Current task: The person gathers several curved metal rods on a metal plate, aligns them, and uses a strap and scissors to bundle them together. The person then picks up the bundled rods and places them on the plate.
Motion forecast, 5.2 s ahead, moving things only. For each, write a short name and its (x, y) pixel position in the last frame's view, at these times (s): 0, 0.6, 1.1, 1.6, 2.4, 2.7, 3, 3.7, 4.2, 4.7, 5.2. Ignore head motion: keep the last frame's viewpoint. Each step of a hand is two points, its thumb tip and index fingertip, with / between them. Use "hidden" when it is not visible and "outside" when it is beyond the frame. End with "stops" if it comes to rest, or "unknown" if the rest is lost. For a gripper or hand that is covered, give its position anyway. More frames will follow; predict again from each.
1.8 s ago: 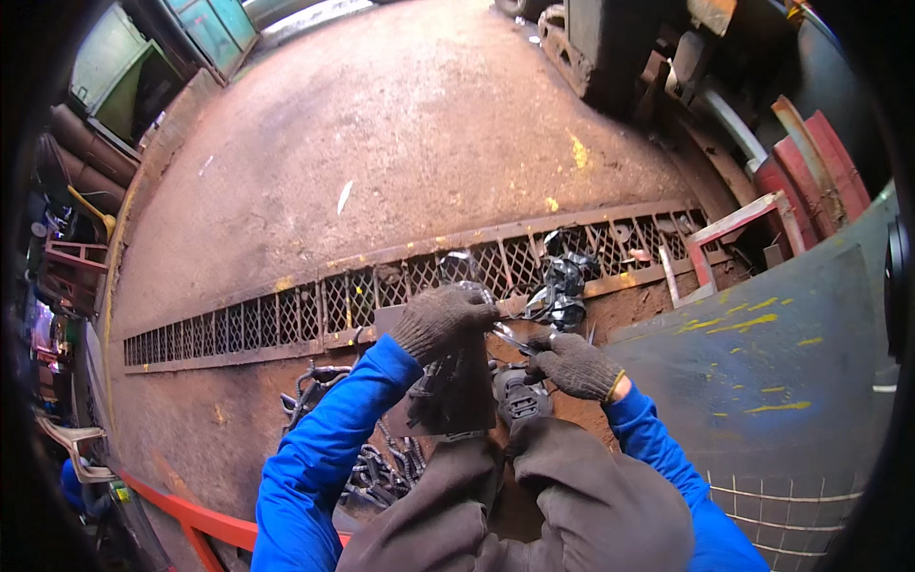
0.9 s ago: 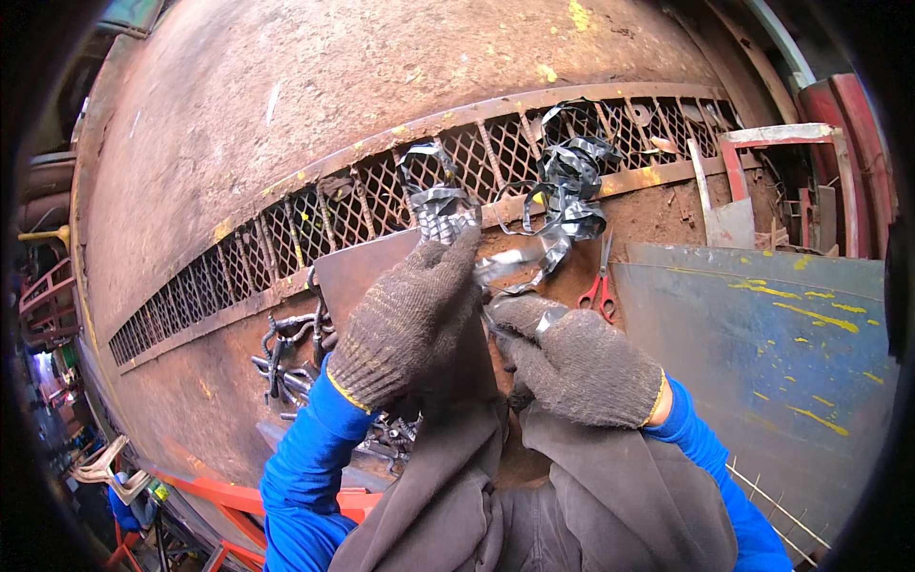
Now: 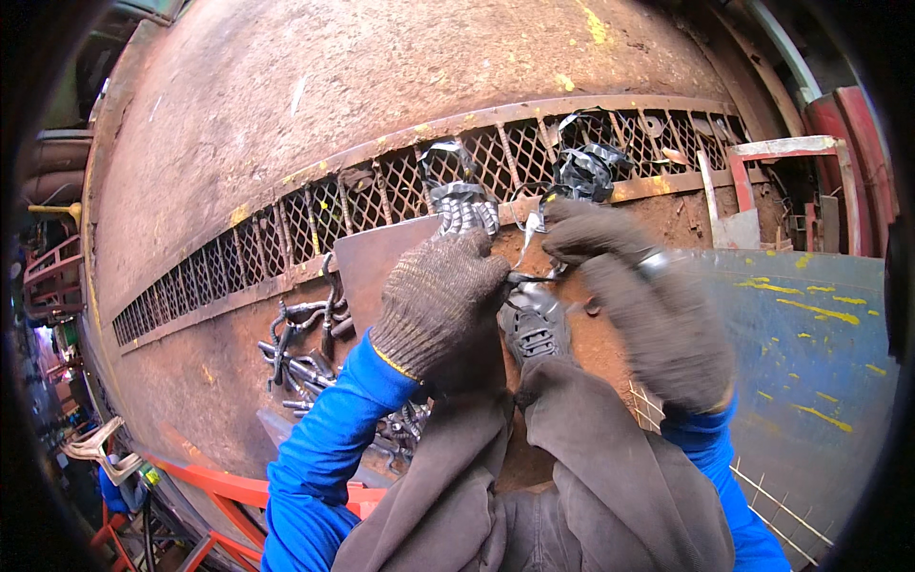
gray plastic strap: (526, 276) (517, 257) (523, 235) (511, 222) (486, 265) (474, 248) (479, 232) (483, 215) (491, 210) (483, 216) (488, 222)
left hand: (493, 290)/(484, 278) (499, 273)/(494, 261) (503, 269)/(498, 258) (499, 242)/(488, 253) (489, 266)/(506, 251) (482, 252)/(495, 230) (489, 231)/(493, 217) (493, 217)/(490, 220) stops
right hand: (576, 280)/(563, 256) (568, 334)/(579, 278) (503, 311)/(515, 249) (525, 274)/(521, 251) (470, 272)/(469, 247) (477, 265)/(482, 243) (492, 273)/(482, 257) (489, 262)/(490, 242) (507, 256)/(508, 243) (502, 252)/(500, 243) (497, 264)/(499, 244)

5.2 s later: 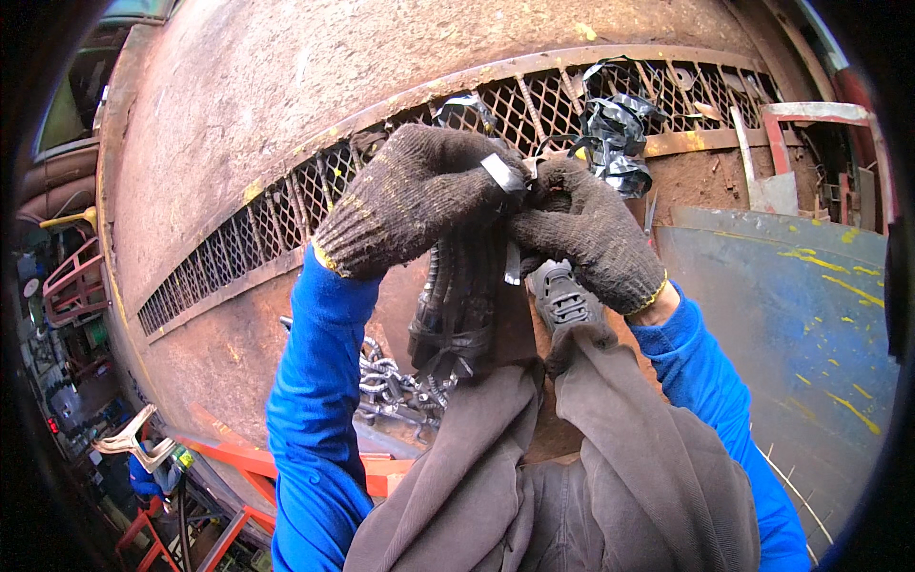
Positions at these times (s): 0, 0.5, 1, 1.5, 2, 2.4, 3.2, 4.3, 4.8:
gray plastic strap: (506, 177) (502, 214) (490, 240) (489, 239) (479, 204) (474, 206) (484, 228) (482, 218) (497, 209)
left hand: (508, 178)/(514, 175) (482, 207)/(502, 183) (495, 234)/(500, 204) (471, 234)/(484, 208) (408, 163)/(440, 170) (375, 165)/(407, 165) (456, 149)/(441, 142) (441, 200)/(443, 177) (453, 160)/(466, 151)
right hand: (519, 224)/(521, 201) (511, 210)/(498, 187) (498, 216)/(492, 187) (513, 225)/(517, 201) (523, 244)/(536, 223) (534, 266)/(546, 260) (532, 263)/(519, 240) (535, 243)/(520, 203) (520, 236)/(506, 204)

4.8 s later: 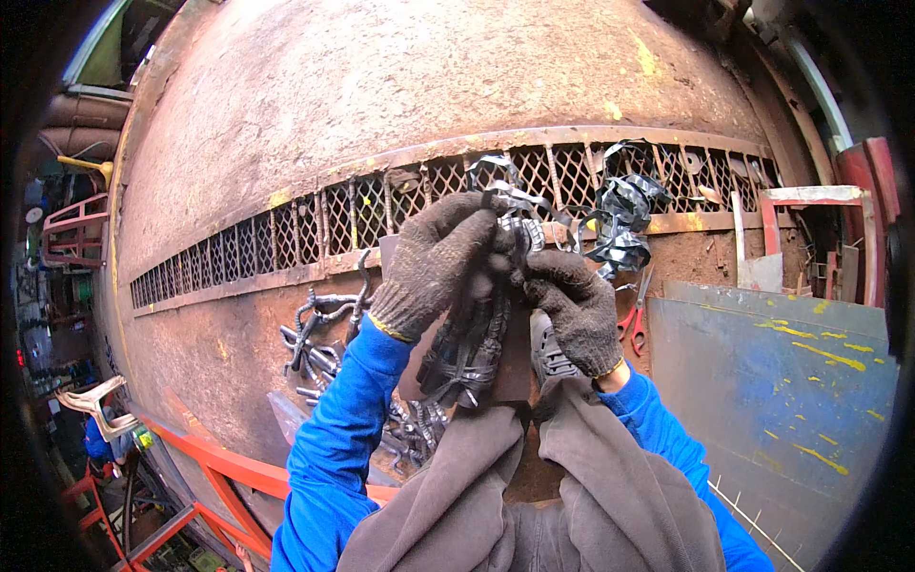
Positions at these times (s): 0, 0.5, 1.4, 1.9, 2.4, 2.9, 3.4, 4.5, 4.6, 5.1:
gray plastic strap: (518, 265) (521, 251) (539, 275) (523, 283) (514, 278) (512, 264) (528, 260) (511, 261) (517, 261) (522, 259)
left hand: (489, 216)/(499, 209) (509, 273)/(514, 256) (515, 255)/(509, 241) (493, 304)/(502, 280) (511, 291)/(507, 262) (511, 284)/(511, 241) (506, 286)/(514, 248) (496, 276)/(507, 247) (493, 273)/(504, 250) (487, 265)/(500, 247)
right hand: (532, 291)/(524, 262) (523, 276)/(528, 258) (524, 287)/(533, 267) (529, 271)/(531, 255) (530, 269)/(525, 261) (531, 252)/(522, 254) (547, 242)/(525, 244) (539, 252)/(526, 239) (537, 251)/(525, 243) (538, 249)/(526, 248)

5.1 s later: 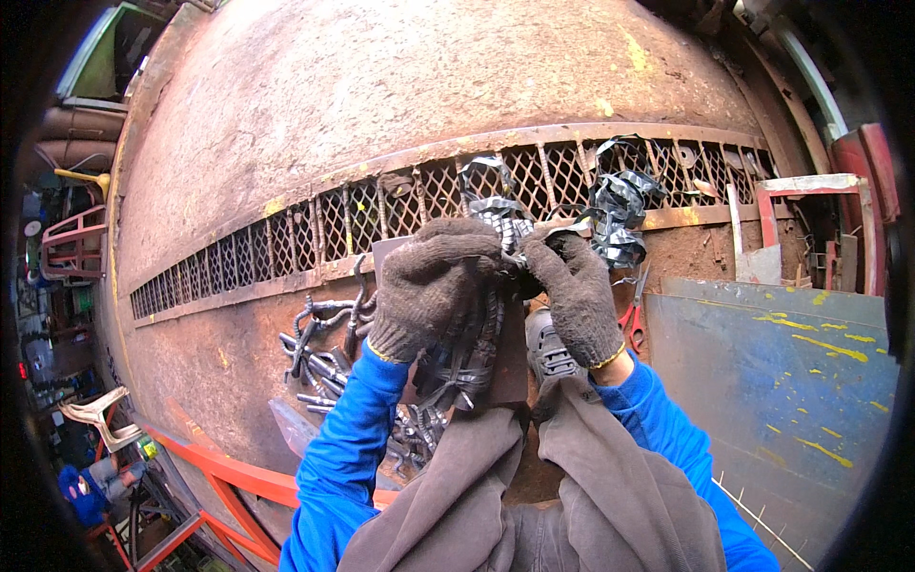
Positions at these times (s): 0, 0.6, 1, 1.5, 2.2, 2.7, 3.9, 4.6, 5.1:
bundle of curved metal rods: (478, 315) (478, 315) (478, 315) (478, 315) (496, 267) (499, 258) (498, 268) stops
red-handled scissors: (635, 306) (635, 306) (635, 306) (635, 306) (628, 303) (630, 310) (628, 357) (559, 313) (568, 319)
gray plastic strap: (515, 260) (511, 269) (500, 278) (503, 277) (467, 265) (458, 259) (453, 254) stops
left hand: (480, 267)/(492, 249) (449, 234)/(463, 237) (456, 199)/(463, 209) (464, 199)/(467, 210) (526, 308)/(541, 285) (527, 302)/(545, 275) (532, 280)/(528, 265) (529, 287)/(527, 268) (534, 288)/(531, 272)
right hand: (531, 250)/(519, 249) (585, 241)/(549, 264) (563, 257)/(558, 247) (559, 268)/(550, 273) (615, 328)/(636, 312) (621, 332)/(637, 322) (638, 375)/(608, 367) (563, 370)/(552, 324) (564, 376)/(553, 331)

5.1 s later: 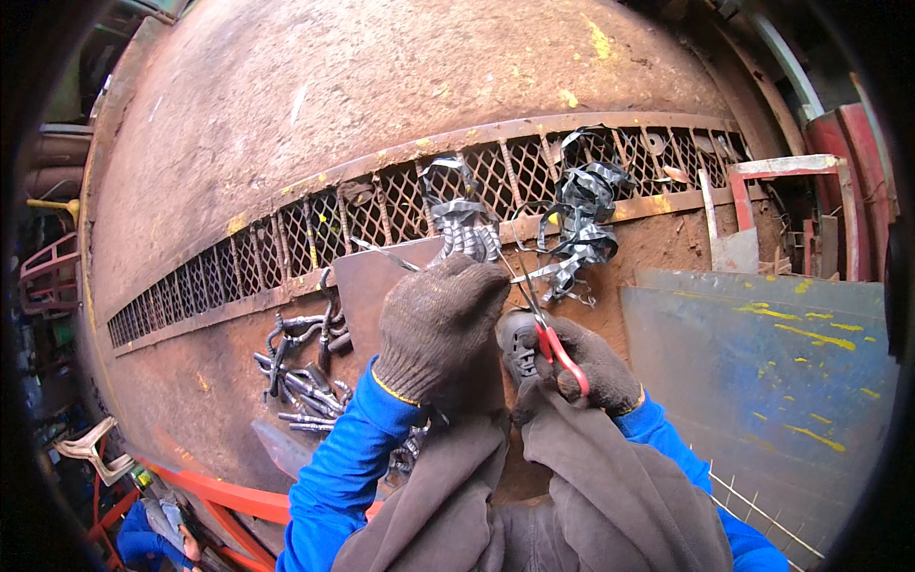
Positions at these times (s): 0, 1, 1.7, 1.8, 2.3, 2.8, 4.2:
bundle of curved metal rods: (460, 279) (456, 277) (434, 319) (434, 319) (434, 319) (434, 319) (441, 312)
red-handled scissors: (540, 320) (522, 315) (576, 303) (613, 293) (461, 322) (431, 310) (612, 299)
gray plastic strap: (412, 266) (411, 267) (465, 286) (465, 286) (426, 284) (447, 285) (454, 278)
left hand: (501, 296)/(497, 279) (495, 305)/(498, 290) (425, 279)/(413, 260) (358, 259)/(353, 257) (403, 273)/(397, 253) (404, 295)/(395, 275) (462, 351)/(407, 289)
right hand: (541, 381)/(526, 334) (530, 374)/(513, 332) (581, 354)/(544, 321) (617, 338)/(554, 334) (502, 353)/(459, 351) (466, 344)/(446, 354) (596, 330)/(608, 307)

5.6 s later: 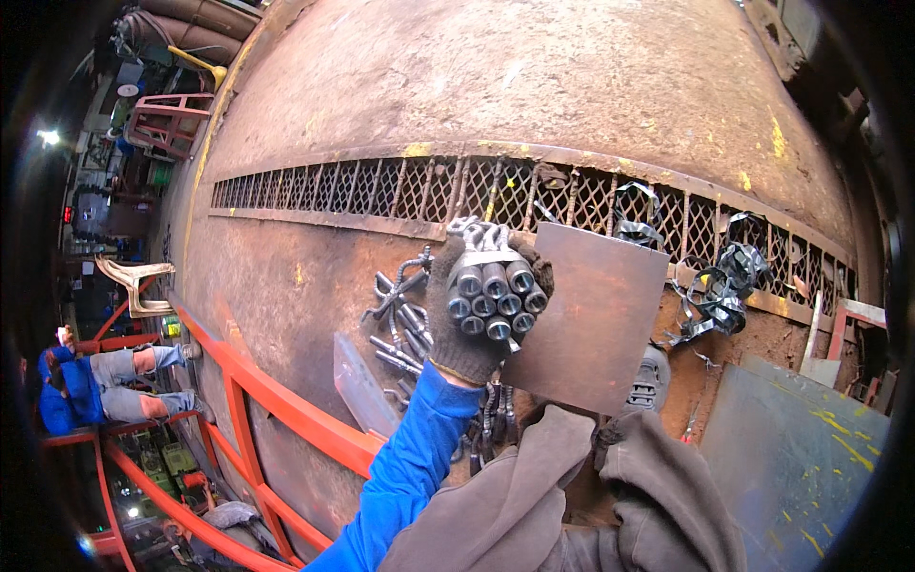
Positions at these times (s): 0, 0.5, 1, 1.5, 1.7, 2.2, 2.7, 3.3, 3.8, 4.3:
bundle of curved metal rods: (493, 286) (466, 282) (425, 290) (532, 337) (538, 334) (623, 343) (445, 248) (487, 274) (735, 351) (695, 392)
gray plastic strap: hidden hidden (377, 291) hidden hidden hidden hidden (482, 335) (743, 354) (735, 372)
left hand: (444, 244)/(487, 247) (427, 254)/(468, 242) (540, 327)/(539, 282) (562, 339)/(564, 308) (572, 342)/(572, 307) (625, 343)/(621, 310) (462, 291)/(432, 260) (514, 329)/(496, 281) (716, 403)/(716, 331) (721, 310)/(753, 299)
right hand: (664, 455)/(675, 457) (665, 456)/(675, 457) (665, 464)/(675, 465) (664, 463)/(673, 463) (668, 452)/(677, 452) (680, 398)/(690, 395) (680, 399)/(690, 395) (675, 444)/(687, 440) (721, 371)/(707, 338) (717, 371)/(708, 359)

